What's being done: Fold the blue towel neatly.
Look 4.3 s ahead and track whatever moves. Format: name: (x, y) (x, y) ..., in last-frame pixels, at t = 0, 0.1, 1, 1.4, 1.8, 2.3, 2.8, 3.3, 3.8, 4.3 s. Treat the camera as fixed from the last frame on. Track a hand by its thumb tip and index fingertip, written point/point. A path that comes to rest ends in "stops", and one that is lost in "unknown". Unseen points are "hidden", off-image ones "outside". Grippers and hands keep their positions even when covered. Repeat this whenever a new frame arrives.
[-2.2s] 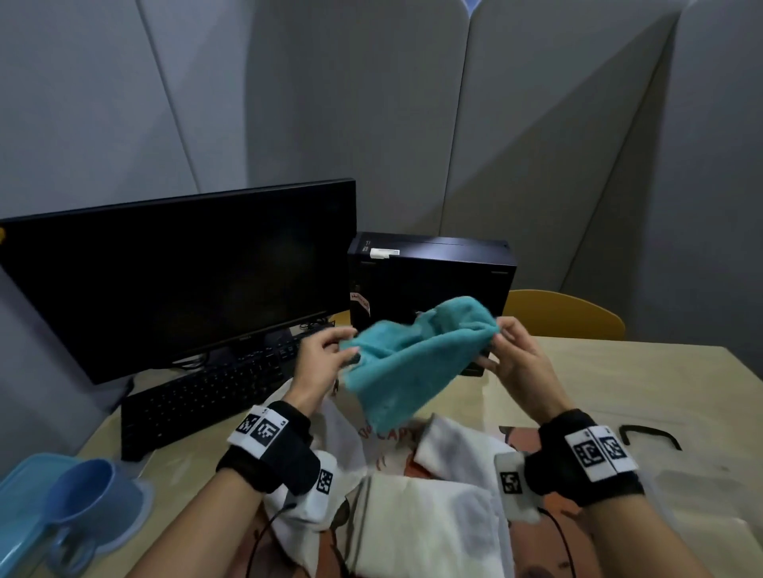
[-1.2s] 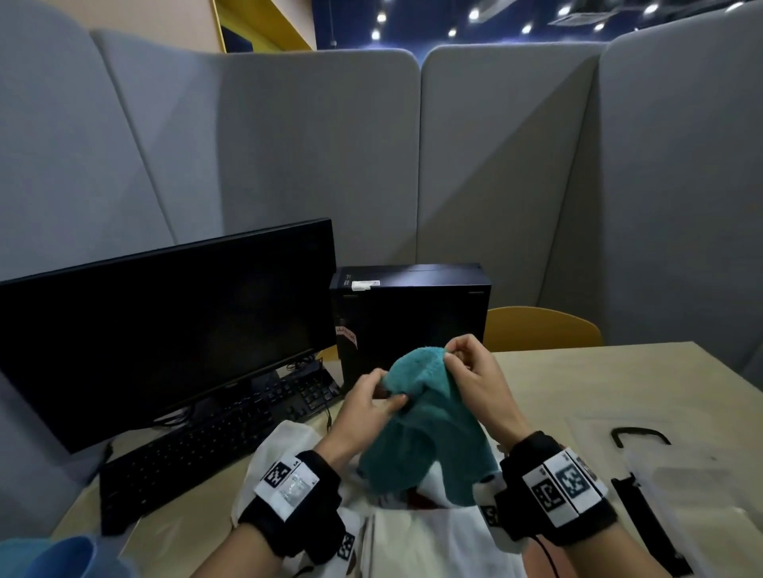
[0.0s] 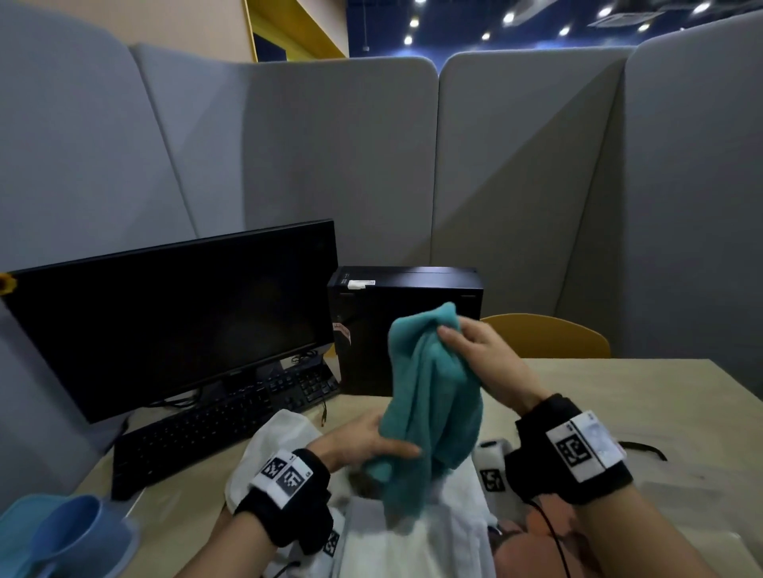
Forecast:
turquoise blue towel: (429, 405) (446, 398) (426, 363) (424, 530) (433, 507) (417, 386) (418, 563) (404, 523) (406, 529) (405, 530)
left hand: (422, 449)/(428, 424) (416, 446)/(424, 420) (340, 375)/(341, 327) outside/(370, 556) (349, 546)/(370, 512) (338, 354)/(333, 325) (325, 553)/(323, 549) (339, 503)/(344, 491) (350, 494)/(345, 477) (353, 508)/(362, 497)
right hand: (437, 328)/(424, 331) (470, 302)/(457, 305) (486, 312)/(479, 308) outside/(480, 565) (522, 551)/(511, 519) (521, 348)/(521, 334) outside/(539, 563) (468, 487)/(468, 494) (477, 517)/(495, 525) (469, 518)/(484, 530)

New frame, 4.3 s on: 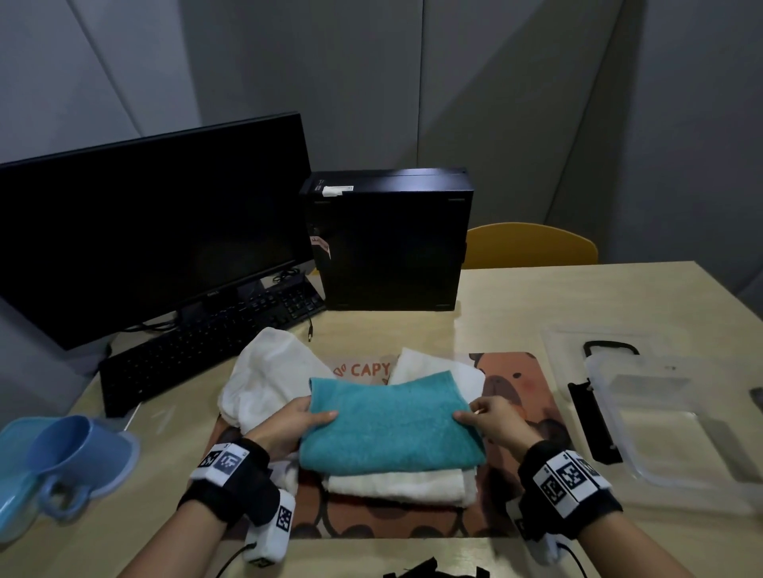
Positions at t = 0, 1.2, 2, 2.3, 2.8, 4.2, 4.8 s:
turquoise blue towel: (391, 427) (390, 425) (420, 388) (435, 376) (466, 346) (424, 348) (424, 343)
left hand: (341, 411)/(350, 401) (320, 407)/(328, 397) (399, 345)/(420, 331) (398, 310)/(401, 308) (406, 338)/(420, 326) (403, 308)/(399, 306) (397, 296)/(372, 296)
right hand: (452, 413)/(466, 422) (462, 423)/(461, 403) (416, 349)/(403, 323) (436, 318)/(430, 298) (453, 295)/(450, 294) (454, 297)/(446, 298) (462, 281)/(462, 276)

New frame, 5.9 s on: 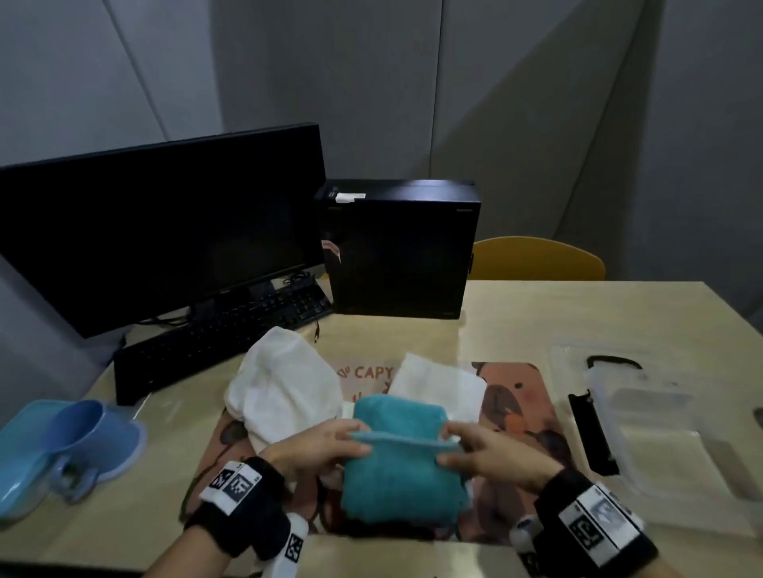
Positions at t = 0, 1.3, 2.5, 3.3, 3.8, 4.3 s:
turquoise blue towel: (402, 461) (411, 397) (414, 370) (409, 410) (421, 399) (396, 314)
left hand: (377, 449)/(375, 447) (377, 289)/(400, 289) (317, 309)/(326, 290) (349, 353)/(350, 337) (397, 333)/(400, 339) (391, 272)/(390, 258)
right hand: (433, 456)/(438, 450) (382, 326)/(390, 279) (516, 269)/(500, 269) (450, 306)/(434, 314) (463, 293)/(451, 300) (485, 238)/(472, 243)

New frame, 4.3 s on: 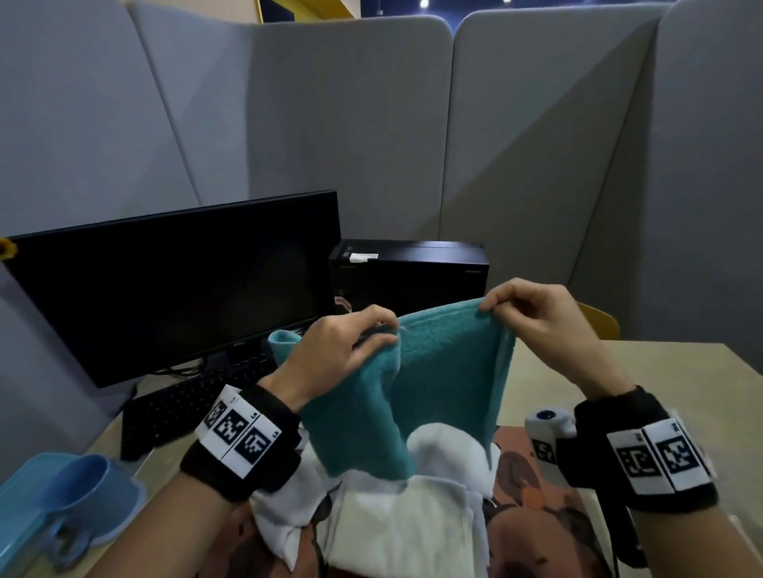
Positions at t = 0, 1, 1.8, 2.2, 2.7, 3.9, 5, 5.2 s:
turquoise blue towel: (405, 381) (384, 374) (409, 415) (410, 394) (400, 373) (406, 483) (412, 488) (412, 489)
left hand: (401, 341)/(400, 326) (375, 323)/(385, 328) (366, 350)/(362, 350) (363, 345)/(364, 339) (343, 365)/(357, 356) (360, 506)/(345, 479) outside/(389, 545) outside/(393, 563)
right hand: (493, 307)/(480, 314) (358, 424)/(380, 418) (451, 337)/(470, 353) (458, 338)/(462, 345) (399, 376)/(407, 379) (452, 438)/(467, 426) (504, 479)/(503, 476) (526, 509)/(507, 489)

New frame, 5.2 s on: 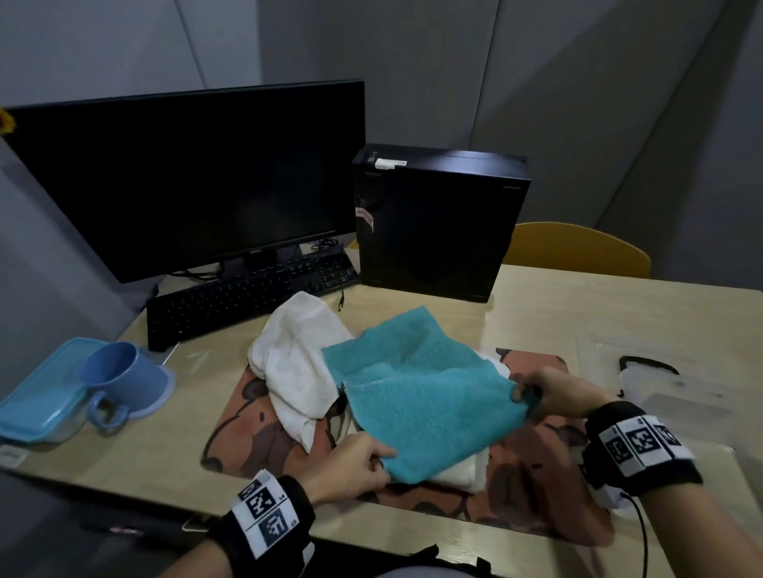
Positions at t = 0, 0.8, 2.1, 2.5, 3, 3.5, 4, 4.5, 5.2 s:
turquoise blue towel: (423, 396) (423, 380) (434, 414) (426, 421) (419, 418) (436, 389) (462, 301) (412, 411) (417, 399)
left hand: (389, 474)/(400, 454) (386, 443)/(410, 436) (360, 400)/(379, 383) (359, 400)/(369, 376) (350, 393)/(342, 367) (432, 342)/(410, 284) (409, 277)/(424, 254) (377, 402)/(391, 394) (379, 383)/(367, 365)
right hand: (530, 422)/(515, 404) (515, 362)/(511, 356) (507, 412)/(490, 386) (489, 409)/(479, 392) (471, 413)/(475, 422) (466, 357)/(445, 335) (490, 272)/(488, 255) (451, 406)/(439, 405) (456, 402)/(472, 405)

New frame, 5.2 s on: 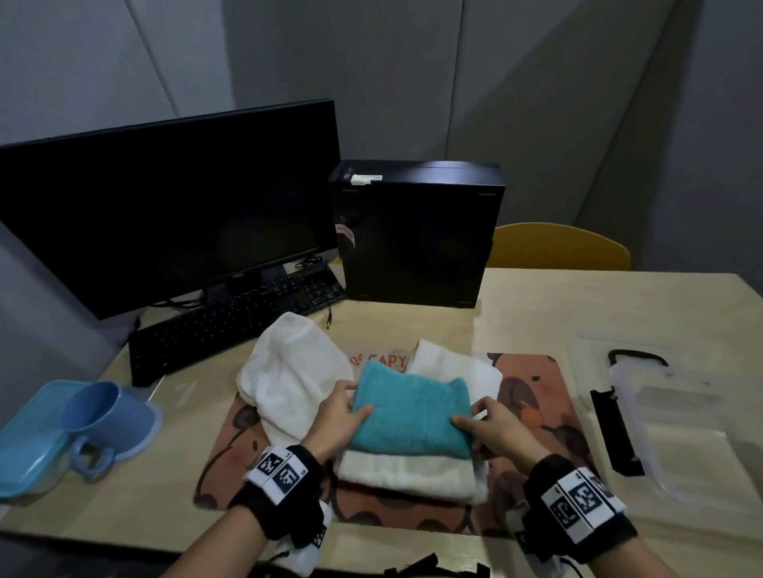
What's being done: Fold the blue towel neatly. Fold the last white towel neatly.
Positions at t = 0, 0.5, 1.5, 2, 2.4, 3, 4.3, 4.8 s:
turquoise blue towel: (411, 414) (410, 408) (444, 318) (454, 371) (453, 344) (412, 445) (407, 432) (407, 432)
crumpled white towel: (292, 375) (292, 375) (292, 375) (292, 375) (292, 375) (292, 375) (295, 365) (337, 341)
left hand: (371, 401)/(359, 383) (374, 408)/(361, 365) (404, 326)/(390, 311) (417, 380)/(404, 338) (413, 341)/(407, 302) (365, 444)/(370, 392) (305, 409)/(295, 388) (372, 297)/(372, 302)
right hand: (450, 414)/(467, 414) (452, 402)/(457, 405) (479, 331)/(474, 303) (487, 406)/(488, 394) (489, 346)/(488, 341) (450, 448)/(458, 417) (385, 367)/(393, 337) (357, 313)/(360, 294)

